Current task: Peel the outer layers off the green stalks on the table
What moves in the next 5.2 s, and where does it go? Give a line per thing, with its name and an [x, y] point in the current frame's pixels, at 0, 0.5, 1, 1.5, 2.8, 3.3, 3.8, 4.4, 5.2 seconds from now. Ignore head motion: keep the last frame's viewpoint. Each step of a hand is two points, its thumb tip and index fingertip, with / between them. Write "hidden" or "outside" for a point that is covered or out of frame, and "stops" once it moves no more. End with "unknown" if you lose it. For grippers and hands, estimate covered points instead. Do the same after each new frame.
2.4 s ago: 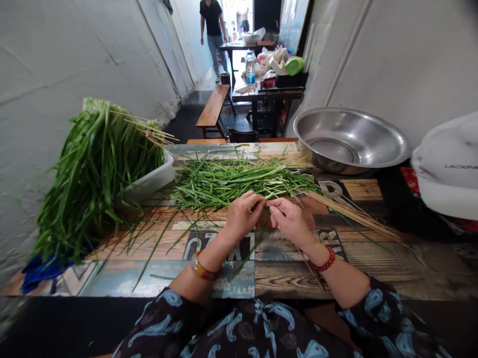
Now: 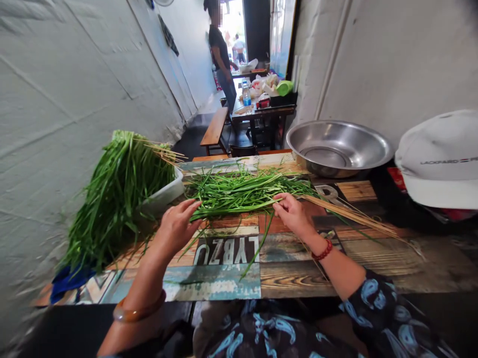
bunch of green chive stalks: [238, 209] [272, 203] [270, 205] [270, 207] [268, 208] [267, 212] [269, 211] [268, 212] [270, 209]
left hand: [200, 218]/[202, 203] [269, 206]/[272, 208] [267, 210]/[267, 212] [267, 213]/[268, 216] [267, 201]/[268, 205] [267, 204]/[271, 205] [267, 205]/[270, 207] [267, 204]/[270, 207] [269, 209]/[272, 212]

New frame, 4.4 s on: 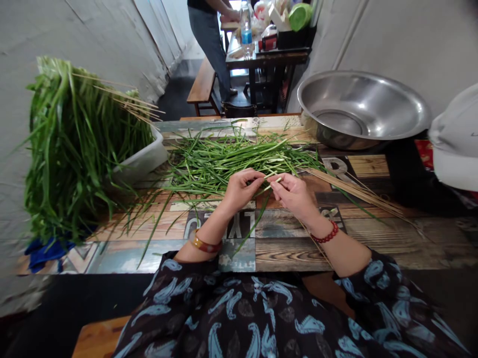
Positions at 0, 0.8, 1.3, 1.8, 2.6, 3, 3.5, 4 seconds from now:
left hand: [265, 178]/[268, 181] [267, 184]/[270, 187] [264, 180]/[264, 186] [269, 186]/[268, 195] [266, 149]/[267, 153] [268, 170]/[266, 172] [267, 176]/[269, 175] [267, 178]/[270, 175]

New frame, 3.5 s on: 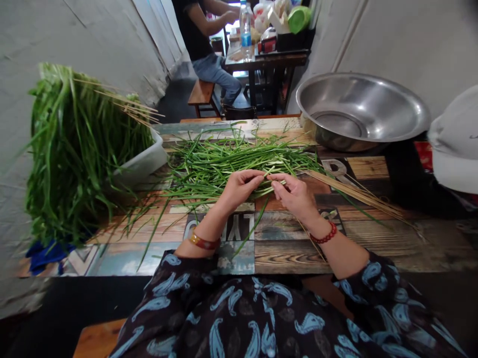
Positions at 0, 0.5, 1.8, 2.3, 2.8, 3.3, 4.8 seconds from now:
left hand: [266, 178]/[268, 177] [266, 180]/[269, 177] [260, 179]/[264, 181] [263, 184]/[267, 187] [252, 166]/[256, 165] [255, 162]/[256, 165] [264, 180]/[268, 179]

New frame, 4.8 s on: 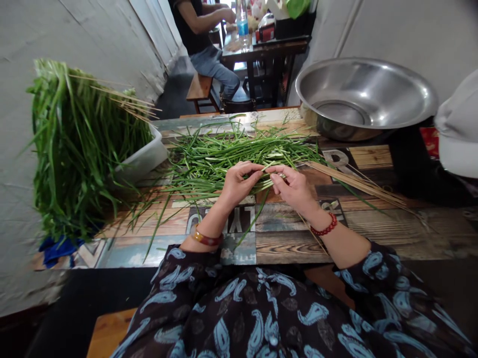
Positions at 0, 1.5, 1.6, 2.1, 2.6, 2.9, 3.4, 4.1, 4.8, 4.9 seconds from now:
bunch of green chive stalks: [263, 185] [263, 184] [263, 184] [263, 184] [265, 181] [267, 175] [269, 175] [246, 191] [253, 186] [254, 186]
thin bamboo skewer: [308, 229] [309, 228] [309, 228] [308, 227] [306, 225] [304, 225] [305, 229] [301, 222] [305, 221] [309, 226]
left hand: [263, 172]/[267, 172] [263, 172]/[266, 174] [263, 172]/[266, 174] [262, 173]/[265, 175] [263, 173]/[267, 169] [267, 178]/[262, 188] [267, 178]/[256, 190] [226, 159]/[227, 160] [257, 157]/[257, 159] [259, 162]/[258, 163]
right hand: [271, 175]/[266, 173] [270, 177]/[267, 161] [271, 177]/[267, 161] [271, 176]/[267, 164] [275, 170]/[271, 174] [273, 174]/[265, 168] [269, 179]/[266, 170] [267, 181]/[268, 184] [270, 176]/[269, 180] [271, 175]/[270, 179]

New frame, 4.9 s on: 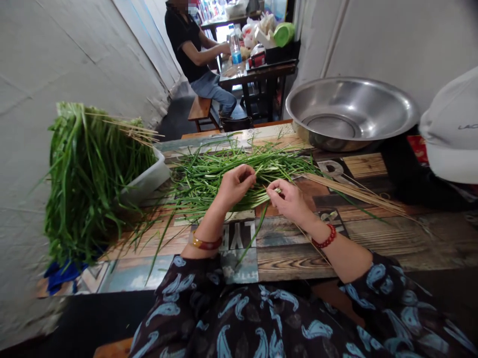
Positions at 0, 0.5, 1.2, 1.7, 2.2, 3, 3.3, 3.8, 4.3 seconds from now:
bunch of green chive stalks: [252, 201] [258, 202] [259, 202] [261, 201] [261, 199] [265, 196] [263, 190] [257, 188] [261, 191]
left hand: [256, 177]/[255, 178] [261, 189]/[264, 191] [262, 188]/[265, 187] [262, 187]/[266, 188] [259, 188]/[263, 191] [263, 193]/[267, 194] [265, 194]/[265, 199] [259, 189]/[260, 201] [266, 194]/[262, 206]
right hand: [268, 190]/[268, 193] [267, 194]/[264, 191] [267, 192]/[262, 190] [268, 192]/[262, 190] [267, 192]/[262, 190] [266, 191]/[268, 189] [273, 187]/[264, 182] [264, 197]/[263, 202] [266, 196]/[268, 207]

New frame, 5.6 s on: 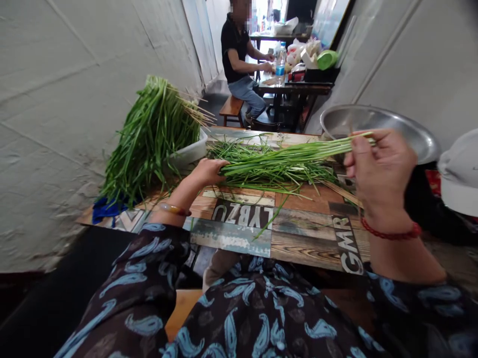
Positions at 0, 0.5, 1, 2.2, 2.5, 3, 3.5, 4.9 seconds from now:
bunch of green chive stalks: [282, 159] [272, 153] [257, 144] [254, 202] [272, 194] [281, 199] [279, 200] [279, 203]
thin bamboo skewer: [356, 189] [335, 205] [314, 220] [311, 238] [330, 232] [327, 227] [321, 219] [321, 222]
left hand: [224, 179]/[231, 167] [201, 156]/[204, 147] [216, 173]/[217, 134] [252, 173]/[252, 175] [287, 177]/[282, 175] [292, 181]/[292, 184] [291, 181]/[292, 186] [289, 184]/[293, 187]

